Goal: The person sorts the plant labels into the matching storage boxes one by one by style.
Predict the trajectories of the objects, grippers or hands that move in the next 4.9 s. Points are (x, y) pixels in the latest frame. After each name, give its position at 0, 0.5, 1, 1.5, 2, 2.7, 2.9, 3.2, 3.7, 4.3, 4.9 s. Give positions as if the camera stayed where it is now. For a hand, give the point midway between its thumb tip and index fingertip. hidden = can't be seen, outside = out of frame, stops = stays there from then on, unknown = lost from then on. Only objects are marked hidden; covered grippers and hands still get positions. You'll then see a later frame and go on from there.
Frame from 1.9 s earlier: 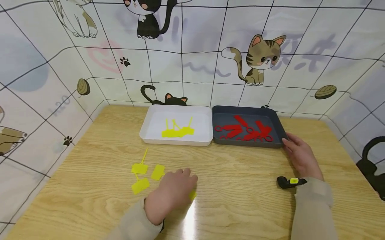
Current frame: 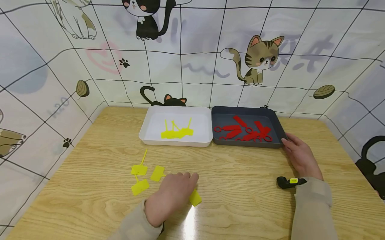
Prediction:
yellow T-shaped plant label: (195, 197) (196, 196) (196, 193) (197, 182) (194, 153) (184, 122) (185, 123) (187, 130) (190, 132) (191, 133) (197, 135)
left hand: (190, 189) (191, 194) (193, 190) (196, 180) (194, 155) (188, 129) (192, 132) (196, 138) (200, 143) stops

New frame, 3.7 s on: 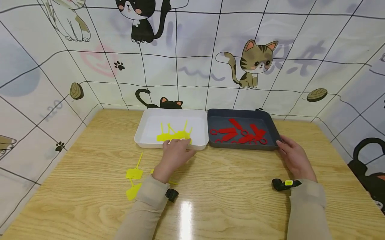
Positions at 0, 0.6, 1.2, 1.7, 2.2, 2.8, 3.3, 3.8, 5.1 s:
yellow T-shaped plant label: (185, 135) (187, 136) (193, 138) stops
yellow T-shaped plant label: (153, 178) (153, 178) (153, 178) (153, 178) (153, 178) (153, 178) (155, 176) (152, 175) (154, 167)
left hand: (196, 146) (196, 148) (196, 148) (195, 144) (178, 143) (160, 170) (157, 179) (155, 178) (157, 166)

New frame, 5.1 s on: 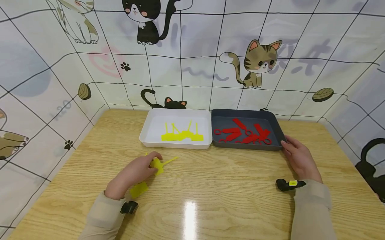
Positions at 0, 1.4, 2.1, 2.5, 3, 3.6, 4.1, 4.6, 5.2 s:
yellow T-shaped plant label: (158, 165) (162, 159) (165, 147) (155, 135) (156, 136) (157, 136) (159, 137) (162, 138) (164, 137)
left hand: (161, 165) (166, 160) (166, 146) (160, 138) (162, 141) stops

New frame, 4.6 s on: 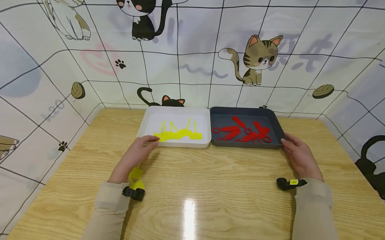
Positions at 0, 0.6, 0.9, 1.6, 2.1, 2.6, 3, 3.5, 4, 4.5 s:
left hand: (161, 142) (161, 142) (161, 141) (161, 141) (162, 142) (159, 139) (143, 139) (135, 158) (138, 169) (142, 169)

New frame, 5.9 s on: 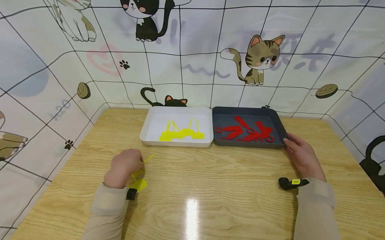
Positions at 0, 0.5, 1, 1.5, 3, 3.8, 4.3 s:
yellow T-shaped plant label: (137, 172) (137, 171) (140, 167) (144, 160) (153, 139) (153, 129) (159, 130)
yellow T-shaped plant label: (140, 185) (140, 185) (141, 189) (148, 183) (169, 166) stops
left hand: (144, 165) (144, 164) (150, 161) (154, 156) (157, 138) (156, 129) (161, 129)

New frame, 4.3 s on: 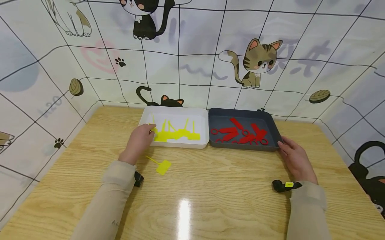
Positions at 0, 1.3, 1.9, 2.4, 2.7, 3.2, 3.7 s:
left hand: (156, 129) (159, 132) (161, 131) (168, 128) (175, 144) (169, 166) (166, 170)

